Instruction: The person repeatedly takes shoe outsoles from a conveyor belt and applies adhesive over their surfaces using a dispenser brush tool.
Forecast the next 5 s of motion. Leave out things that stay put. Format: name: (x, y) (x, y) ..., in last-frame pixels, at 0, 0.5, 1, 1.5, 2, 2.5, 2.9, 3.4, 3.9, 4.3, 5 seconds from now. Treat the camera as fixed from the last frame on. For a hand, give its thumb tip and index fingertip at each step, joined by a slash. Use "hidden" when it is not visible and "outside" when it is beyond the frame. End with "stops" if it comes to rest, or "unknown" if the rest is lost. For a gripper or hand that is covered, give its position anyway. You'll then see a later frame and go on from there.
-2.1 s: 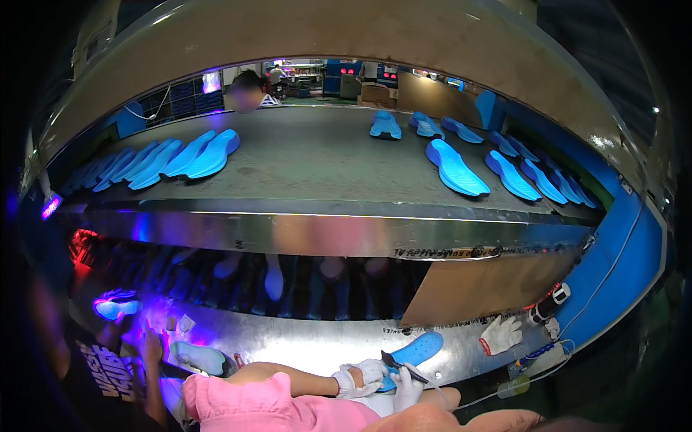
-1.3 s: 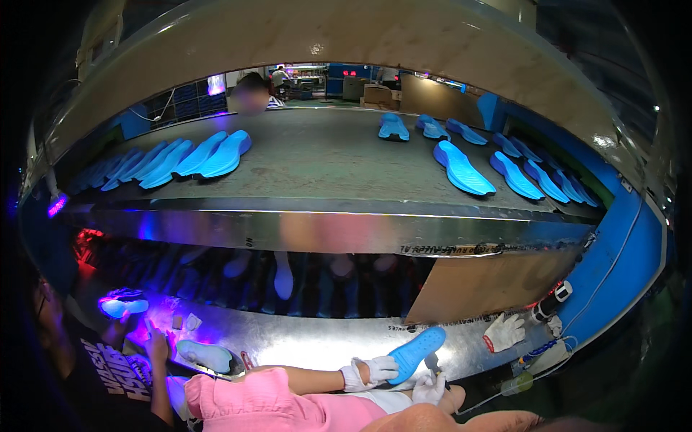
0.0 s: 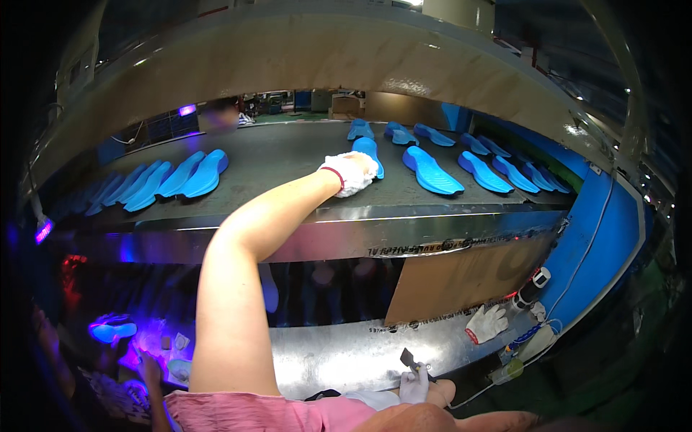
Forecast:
blue shoe outsole: (367, 157) (367, 162) (369, 162) (371, 163) (375, 164) (385, 168) (387, 165) (388, 167) (393, 166) (396, 172) (398, 169)
left hand: (364, 186)/(359, 180) (372, 187)/(368, 182) (377, 188)/(371, 182) (376, 193)/(372, 186) (379, 192)/(375, 186) (392, 196)/(383, 192) (390, 192)/(386, 186) (393, 194)/(384, 188) (387, 195)/(388, 189) (393, 202)/(388, 194) (393, 197)/(386, 188)
right hand: (425, 367)/(420, 364) (423, 368)/(417, 365) (420, 368)/(414, 365) (418, 368)/(413, 364) (415, 367)/(411, 364) (415, 367)/(412, 365) (418, 366)/(413, 363) (415, 366)/(411, 364) (412, 362)/(407, 361) (406, 361)/(403, 362) (410, 366)/(406, 366)

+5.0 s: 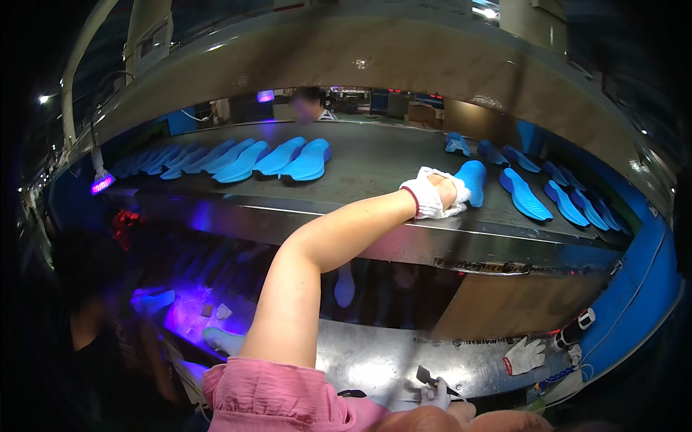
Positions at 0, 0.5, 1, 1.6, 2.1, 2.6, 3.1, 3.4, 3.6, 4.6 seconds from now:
black adhesive dispenser brush with hose: (435, 383) (433, 382) (429, 379) (436, 383) (490, 387) (475, 384) (461, 394) (467, 361) (483, 385) (433, 402)
blue shoe outsole: (470, 183) (464, 179) (461, 179) (465, 179) (453, 339) (427, 363) (441, 354) (473, 342) (470, 351) (471, 343)
left hand: (463, 209)/(456, 200) (457, 209)/(450, 202) (452, 211)/(448, 203) (464, 199)/(463, 192) (423, 394)/(425, 390) (411, 345)/(430, 363) (426, 350)/(446, 366) (450, 344)/(473, 354) (435, 345)/(461, 354) (437, 325)/(474, 351)
right hand: (442, 380)/(438, 380) (443, 378)/(439, 378) (443, 376)/(439, 376) (442, 381)/(440, 378) (494, 395)/(498, 389) (485, 391)/(486, 386) (469, 398)/(469, 394) (465, 364)/(472, 364) (469, 374)/(479, 369) (427, 390)/(437, 383)

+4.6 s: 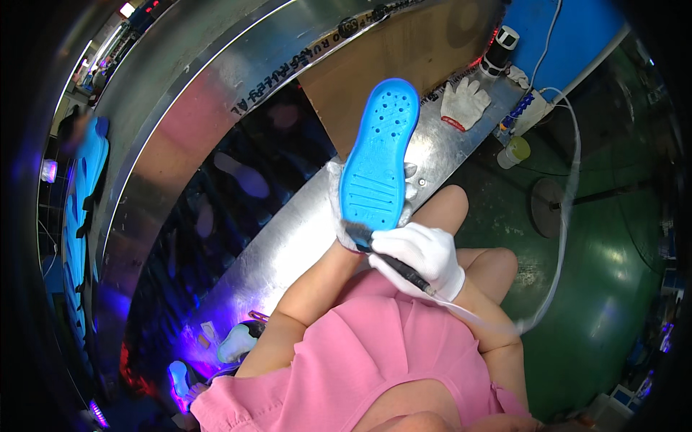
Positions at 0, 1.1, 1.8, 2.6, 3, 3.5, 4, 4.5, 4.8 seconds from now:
black adhesive dispenser brush with hose: (398, 266) (406, 253) (409, 260) (416, 181) (394, 196) (399, 197) stops
blue shoe outsole: (378, 160) (375, 183) (359, 196) outside outside stops
blue shoe outsole: (94, 157) (94, 157) (94, 157) (94, 157) (94, 157) (94, 157) (124, 120) (129, 110) (132, 108)
left hand: (326, 163)/(397, 153) (359, 129)/(365, 131) (365, 139)/(374, 149) outside outside (158, 83)/(138, 69) (114, 170)/(114, 158) (111, 173)/(112, 166) (111, 171)/(106, 158)
right hand: (380, 253)/(381, 243) (392, 248)/(384, 233) (399, 251)/(393, 241) (412, 183)/(412, 176) (388, 199)/(387, 191) (395, 200)/(392, 193) stops

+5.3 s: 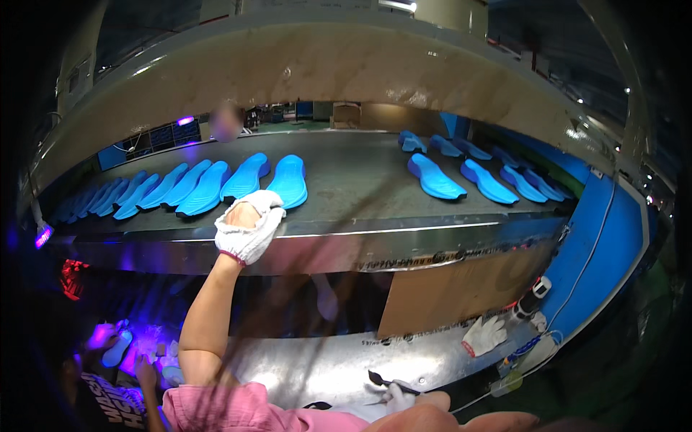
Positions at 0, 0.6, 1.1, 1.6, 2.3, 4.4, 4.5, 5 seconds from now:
black adhesive dispenser brush with hose: (395, 386) (439, 382) (453, 386) (449, 374) (408, 375) (413, 396) (435, 398) (439, 389)
blue shoe outsole: (288, 183) (368, 265) (396, 364) (417, 355) (422, 342) (418, 345) (422, 336) (407, 133)
left hand: (279, 210)/(276, 206) (339, 339)/(344, 333) (367, 346)/(388, 358) (397, 350)/(424, 365) (389, 347)/(420, 358) (409, 310)/(417, 320) (410, 308)/(420, 330) (425, 233)/(431, 197)
right hand: (390, 385)/(392, 382) (436, 384)/(440, 381) (457, 388)/(457, 383) (441, 371)/(445, 370) (411, 370)/(415, 364) (414, 393)/(415, 382) (417, 399)/(423, 389) (430, 389)/(443, 381)

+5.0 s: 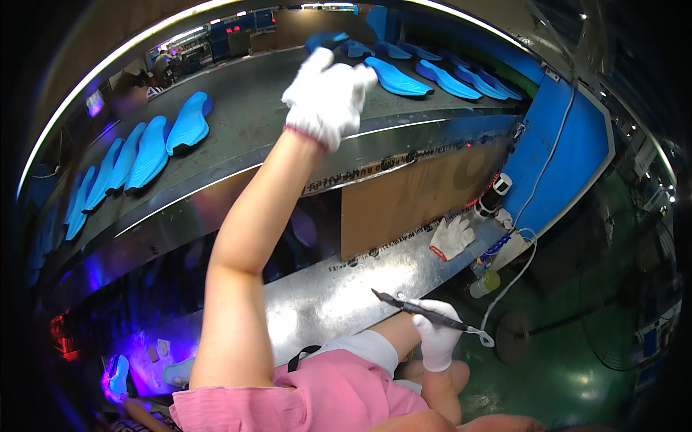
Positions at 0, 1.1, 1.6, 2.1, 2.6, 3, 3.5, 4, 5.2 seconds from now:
black adhesive dispenser brush with hose: (422, 312) (453, 314) (421, 299) (388, 309) (387, 319) (394, 325) (368, 337) (394, 341) (424, 316)
blue shoe outsole: (189, 122) (359, 295) (372, 278) (389, 280) (387, 273) (386, 261) (395, 295) (396, 286) (365, 73)
left hand: (366, 146)/(366, 106) (348, 321)/(353, 312) (347, 273)/(386, 283) (356, 278)/(394, 280) (350, 271)/(392, 275) (354, 243)/(403, 261) (383, 255)/(390, 269) (384, 254)/(393, 248) (372, 149)/(391, 122)
right hand: (413, 315)/(423, 303) (452, 313)/(455, 307) (413, 297)/(416, 294) (390, 299)/(397, 291) (380, 313)/(388, 306) (372, 323)/(377, 314) (371, 337)/(364, 325) (388, 333)/(379, 323) (413, 318)/(423, 311)

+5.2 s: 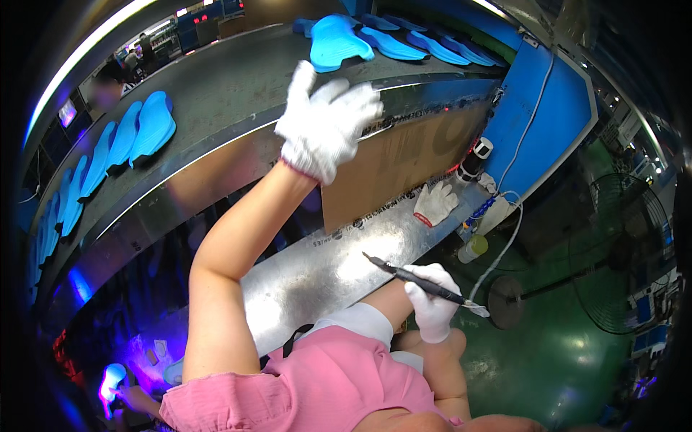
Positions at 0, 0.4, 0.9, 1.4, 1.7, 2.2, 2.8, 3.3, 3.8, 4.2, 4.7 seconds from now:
black adhesive dispenser brush with hose: (416, 281) (421, 275) (439, 280) (386, 252) (392, 281) (366, 284) (390, 285) (389, 292) (395, 294) (391, 299) (371, 288)
blue shoe outsole: (337, 43) (366, 58) stops
blue shoe outsole: (154, 126) (165, 110) (326, 213) (361, 252) (367, 249) (369, 235) (384, 233) (392, 256) (379, 252) (375, 243) (370, 220)
left hand: (349, 116)/(366, 87) (167, 131)/(157, 123) (329, 287)/(335, 282) (332, 252)/(363, 262) (344, 252)/(376, 255) (338, 242)/(381, 245) (346, 210)/(386, 227) (370, 226)/(381, 238) (354, 228)/(364, 225) (355, 207)/(369, 216) (335, 204)/(386, 221)
right hand: (405, 283)/(415, 275) (410, 277)/(417, 269) (432, 278)/(438, 271) (375, 252)/(379, 253) (376, 275)/(382, 270) (366, 283)/(372, 270) (371, 291)/(373, 279) (373, 297)/(373, 284) (385, 296)/(386, 283) (386, 302)/(381, 290) (370, 282)/(374, 272)

